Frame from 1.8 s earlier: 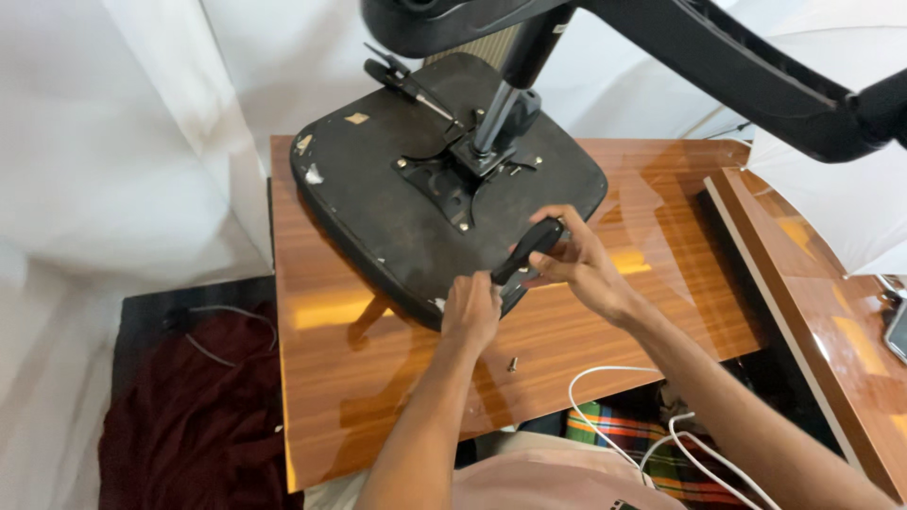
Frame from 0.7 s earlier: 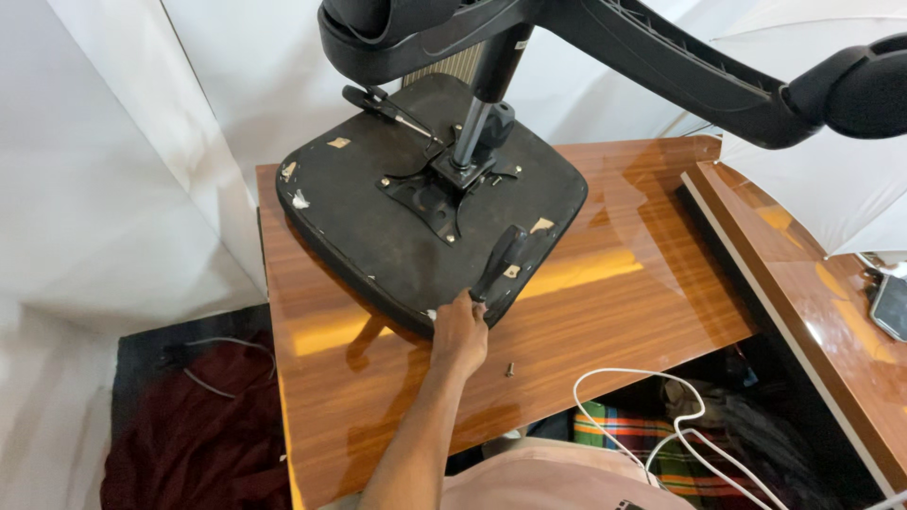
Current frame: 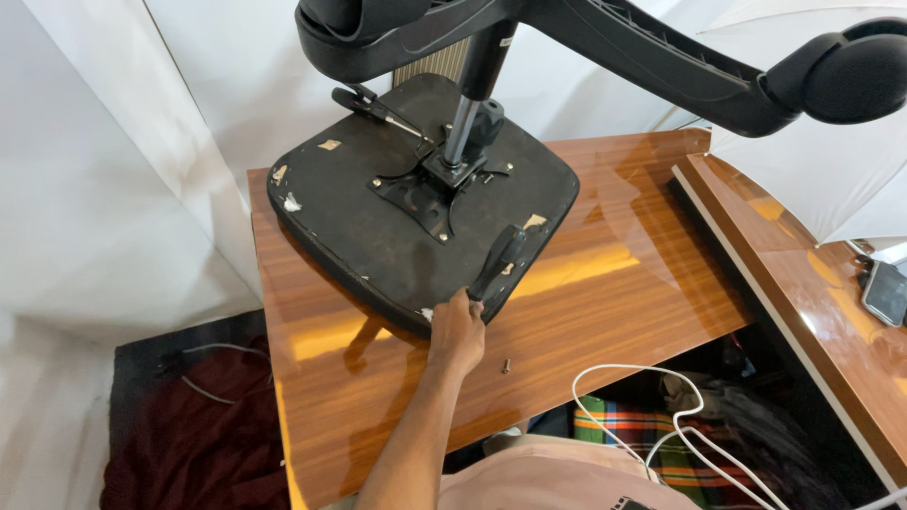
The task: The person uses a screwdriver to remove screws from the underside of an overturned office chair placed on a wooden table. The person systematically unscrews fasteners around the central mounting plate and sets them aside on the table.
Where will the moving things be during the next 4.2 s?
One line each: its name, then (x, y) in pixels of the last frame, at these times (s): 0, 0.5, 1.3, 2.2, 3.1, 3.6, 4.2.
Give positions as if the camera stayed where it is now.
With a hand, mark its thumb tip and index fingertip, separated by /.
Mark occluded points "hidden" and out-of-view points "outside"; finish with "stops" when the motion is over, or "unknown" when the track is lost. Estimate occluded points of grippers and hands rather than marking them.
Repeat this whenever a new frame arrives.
black-handled screwdriver: (488, 271) (497, 270) (514, 273) (493, 301) (501, 297) (486, 298) (494, 299)
left hand: (476, 303)/(477, 304) (484, 300)/(486, 298) (459, 320)/(454, 308) (466, 332)/(465, 326) stops
right hand: (643, 237)/(625, 164) (752, 196)/(736, 122) (523, 271)/(531, 238) (502, 302)/(494, 284) (491, 305)/(507, 276) (487, 313)/(477, 280) (485, 314)/(495, 276)

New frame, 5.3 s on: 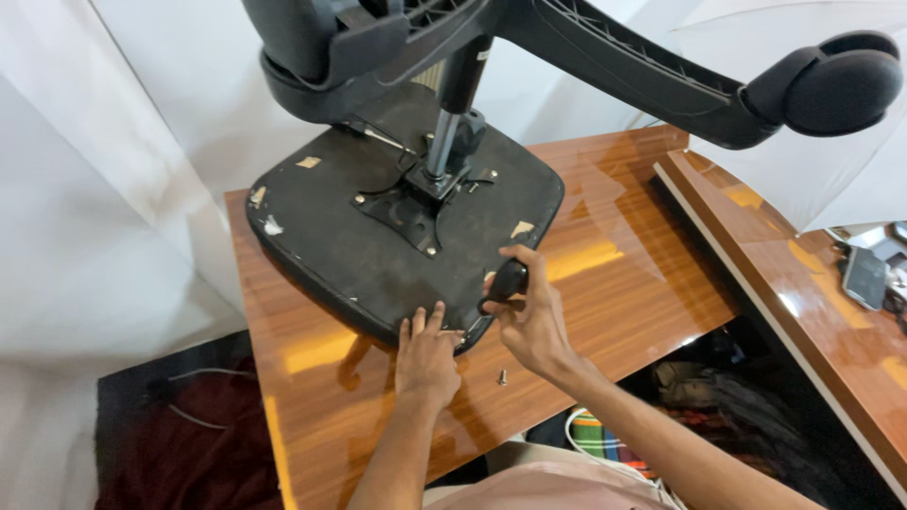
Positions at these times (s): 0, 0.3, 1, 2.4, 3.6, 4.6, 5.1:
black office chair: (428, 188) (428, 188) (428, 186) (385, 163) (395, 168) (403, 164) (441, 169)
black-handled screwdriver: (496, 290) (502, 289) (561, 280) (571, 216) (580, 266) (578, 252) (622, 276)
left hand: (449, 361)/(460, 334) (452, 359)/(461, 331) (391, 309)/(335, 313) (280, 272)/(224, 280) (321, 298)/(300, 300) (323, 306)/(290, 288) (356, 253)/(334, 264)
right hand: (493, 300)/(503, 249) (499, 298)/(519, 248) (563, 275)/(584, 224) (589, 219)/(605, 198) (536, 240)/(551, 246) (533, 220)/(552, 224) (568, 248)/(592, 253)

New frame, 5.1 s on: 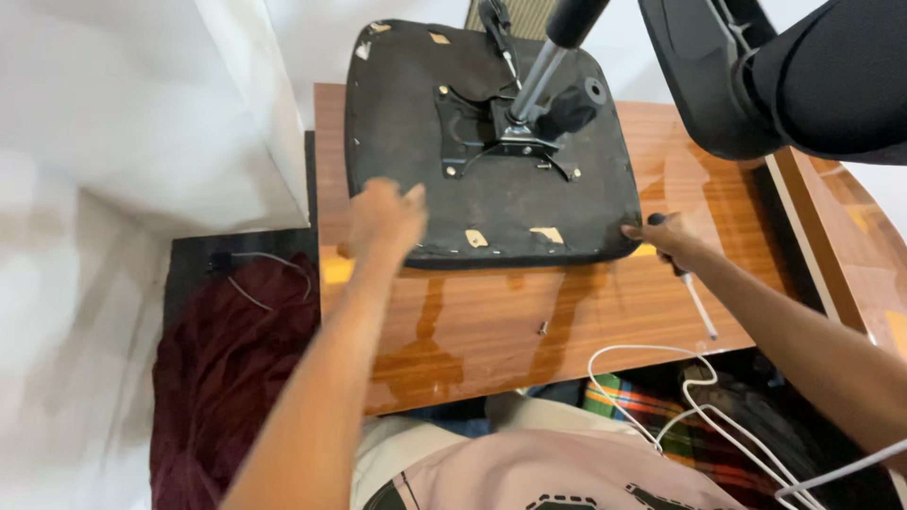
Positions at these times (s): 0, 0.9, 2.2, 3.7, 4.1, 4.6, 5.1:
black office chair: (510, 130) (486, 127) stops
black-handled screwdriver: (679, 269) (589, 131) (585, 161) (583, 245) (574, 229) (550, 255) (471, 236)
left hand: (421, 190)/(397, 198) outside/(785, 71) (424, 277)/(425, 245) (439, 228)/(444, 231) (428, 240)/(436, 234) (431, 244)/(436, 238) (438, 239)/(442, 235)
right hand: (626, 231)/(651, 240) (615, 122)/(633, 109) (604, 157)/(623, 145) (520, 191)/(522, 177) (529, 183)/(532, 170) (481, 223)/(483, 209) (459, 234)/(465, 224)

